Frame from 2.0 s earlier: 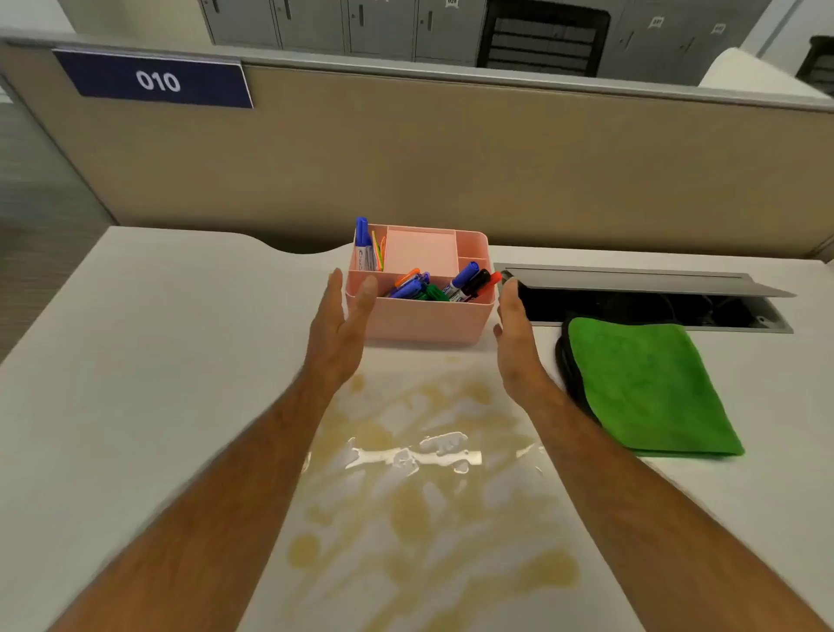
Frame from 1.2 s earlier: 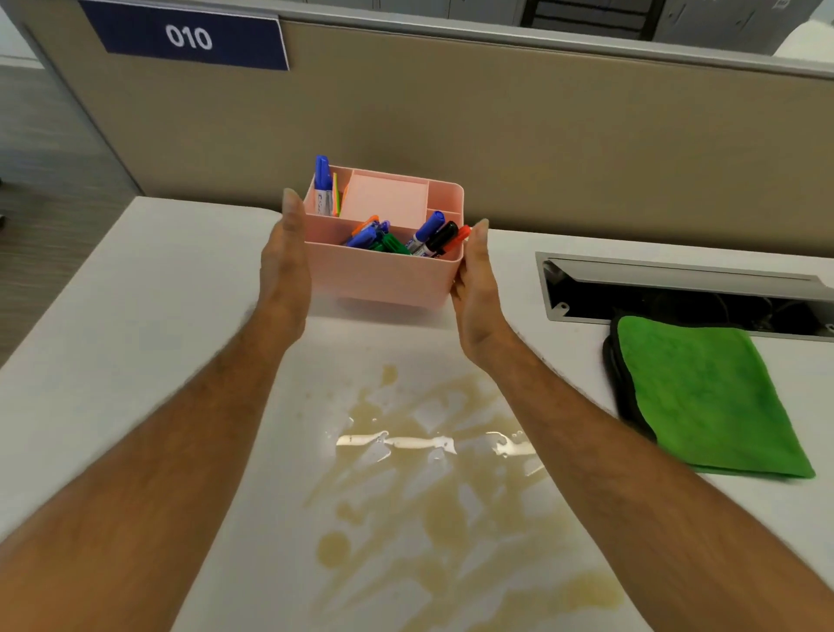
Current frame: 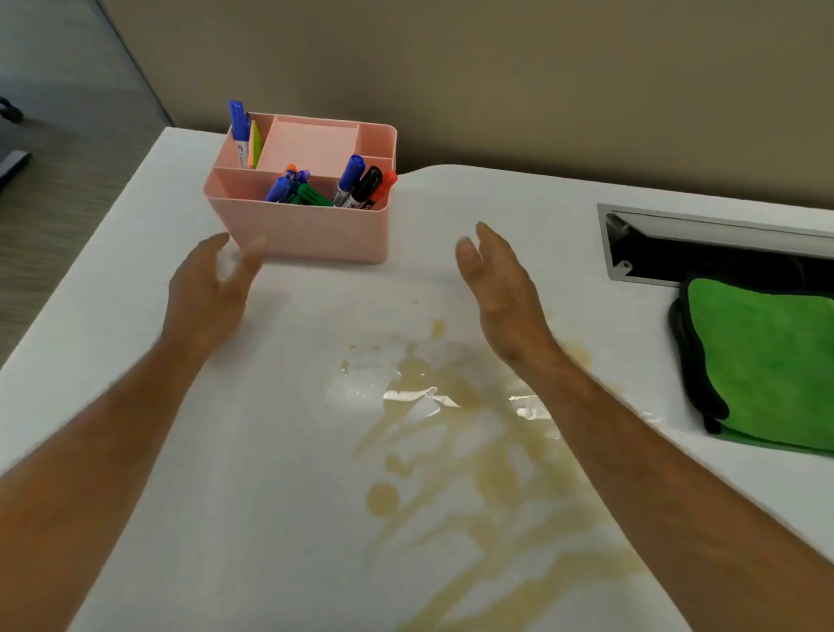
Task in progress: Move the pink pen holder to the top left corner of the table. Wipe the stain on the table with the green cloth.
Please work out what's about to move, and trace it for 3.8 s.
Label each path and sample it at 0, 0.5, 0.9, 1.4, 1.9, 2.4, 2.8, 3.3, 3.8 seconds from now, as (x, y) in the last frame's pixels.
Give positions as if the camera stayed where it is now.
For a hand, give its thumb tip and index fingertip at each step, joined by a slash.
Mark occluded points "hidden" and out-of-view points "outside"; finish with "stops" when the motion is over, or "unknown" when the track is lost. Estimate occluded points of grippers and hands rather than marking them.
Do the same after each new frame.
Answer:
green cloth with black trim: (762, 365) (763, 363) (774, 360) (688, 371) (681, 348) (692, 410) (705, 499) (667, 428) (626, 321)
left hand: (257, 239)/(231, 238) (323, 392)/(271, 335) (334, 394)/(273, 335) stops
right hand: (457, 247)/(474, 226) (683, 348)/(746, 330) (745, 353)/(752, 350) (637, 377)/(659, 322) (633, 346)/(626, 306) (658, 425)/(640, 375) (657, 507)/(647, 447) (616, 403)/(624, 363) (574, 316)/(570, 284)

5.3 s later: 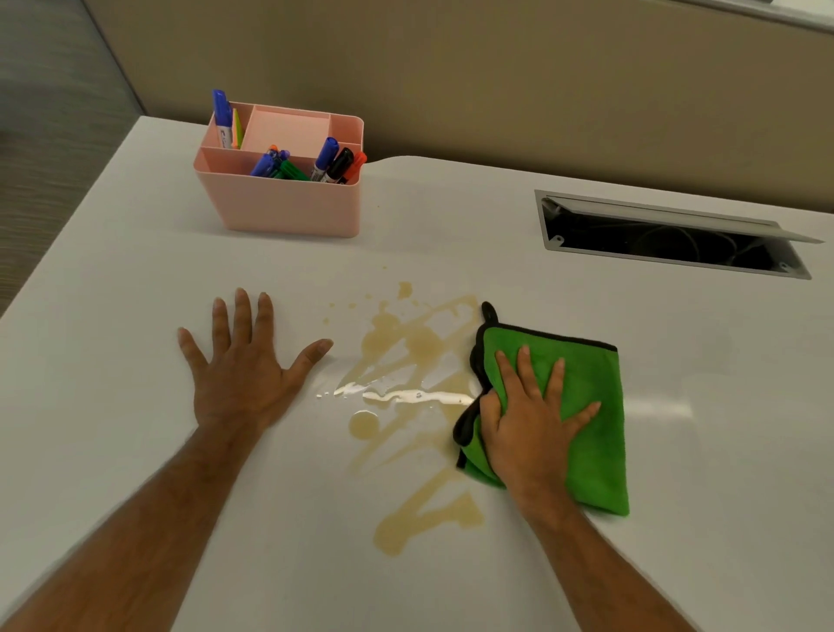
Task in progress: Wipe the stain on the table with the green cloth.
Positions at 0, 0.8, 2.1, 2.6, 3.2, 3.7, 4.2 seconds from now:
green cloth with black trim: (549, 414) (497, 301) (480, 369) (457, 292) (444, 370) (454, 494) (419, 389)
left hand: (321, 340)/(259, 294) (321, 340)/(258, 294) (285, 335)/(261, 295) (278, 339)/(259, 301) (275, 338)/(257, 300) stops
right hand: (491, 385)/(502, 350) (455, 312)/(441, 279) (427, 346)/(443, 313) (405, 285)/(407, 254) (392, 384)/(385, 341) (381, 490)/(396, 435) (359, 356)/(390, 321)

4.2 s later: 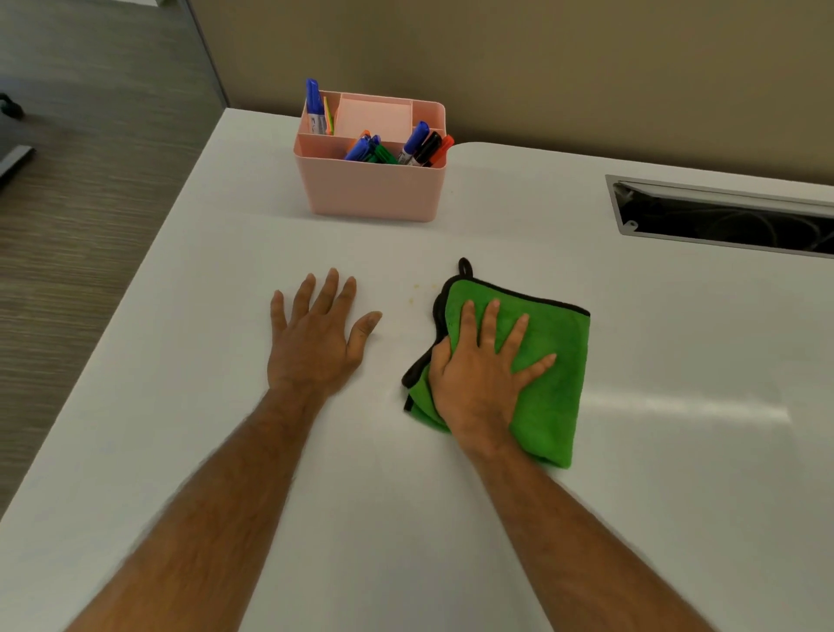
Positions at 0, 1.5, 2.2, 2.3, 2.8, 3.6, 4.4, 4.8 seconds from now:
green cloth with black trim: (504, 367) (464, 421) (514, 565) (523, 536) (531, 487) (484, 377) (586, 528) (673, 466)
left hand: (367, 313)/(347, 278) (365, 320)/(345, 282) (403, 349)/(362, 291) (405, 349)/(362, 291) (400, 335)/(360, 288) (368, 309)/(347, 272) (382, 316)/(349, 272) (410, 293)/(365, 259)
right hand: (447, 334)/(473, 301) (429, 460)/(395, 432) (512, 517)/(482, 517) (548, 505)/(498, 489) (588, 427)/(581, 382) (400, 387)/(412, 327) (511, 570)/(499, 487) (589, 470)/(590, 406)

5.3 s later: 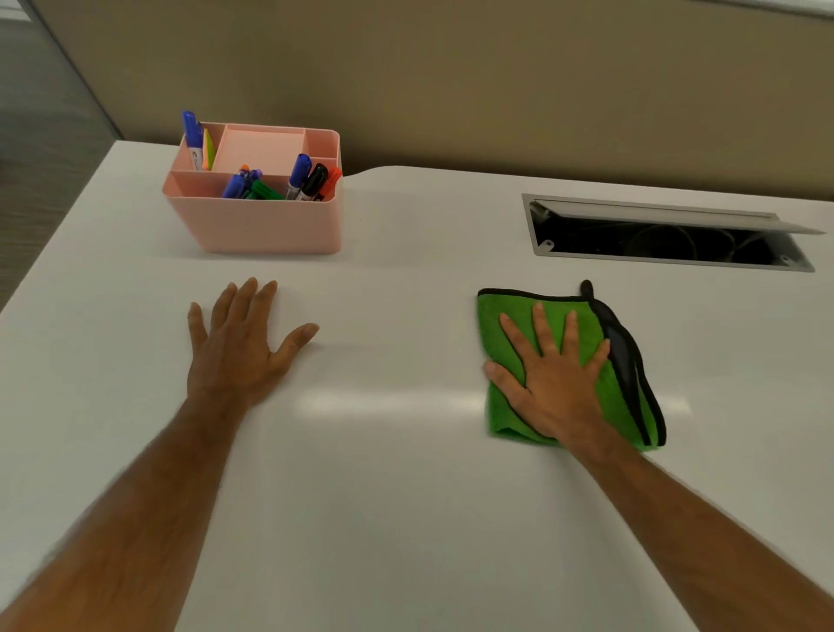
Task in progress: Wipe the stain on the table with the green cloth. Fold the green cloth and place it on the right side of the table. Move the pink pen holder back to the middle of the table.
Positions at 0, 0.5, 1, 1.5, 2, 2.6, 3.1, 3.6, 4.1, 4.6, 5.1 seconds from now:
green cloth with black trim: (568, 369) (522, 423) (559, 336) (443, 306) (359, 444) (474, 346) (590, 329) (663, 317) (665, 320) stops
left hand: (306, 324)/(266, 284) (303, 321)/(267, 282) (303, 321)/(268, 280) (295, 318)/(267, 277) (246, 293)/(252, 270) (344, 300)/(421, 328) (558, 310)/(539, 284) (619, 305)/(615, 278) (617, 306)/(581, 260) (497, 243)/(446, 209) (198, 174)/(184, 181)
right hand: (490, 361)/(508, 315) (451, 430)/(456, 374) (489, 318)/(506, 283) (373, 314)/(379, 271) (303, 464)/(274, 423) (571, 326)/(507, 325) (647, 312)/(629, 291) (714, 315)/(701, 291) (713, 312)/(739, 283) (532, 230)/(552, 213) (354, 190)/(369, 194)

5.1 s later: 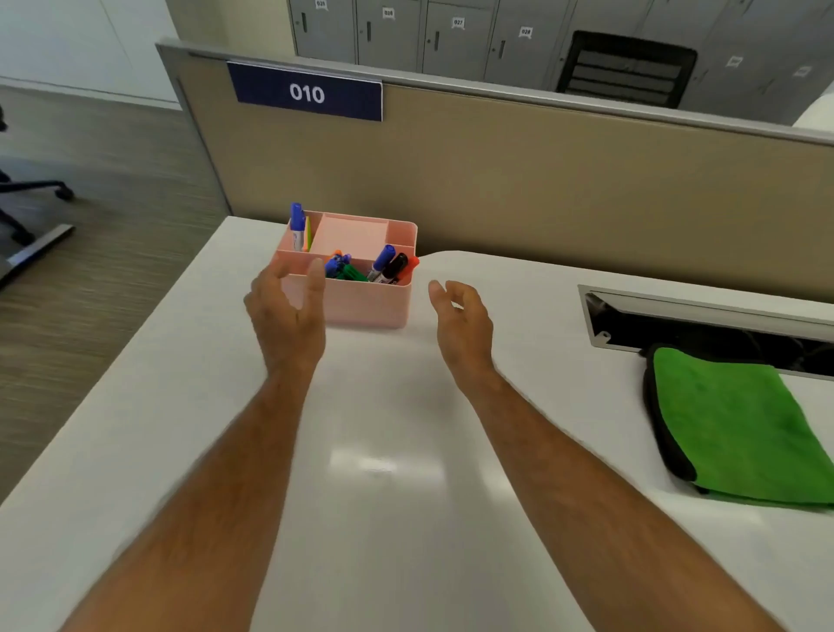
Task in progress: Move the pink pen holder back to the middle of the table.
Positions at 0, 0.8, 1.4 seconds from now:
pink pen holder: (347, 271) (378, 270) (507, 294)
left hand: (307, 262)/(289, 263) (311, 251)/(316, 253) (472, 276)/(454, 281)
right hand: (432, 281)/(441, 283) (444, 261)/(424, 267) (604, 293)/(570, 292)

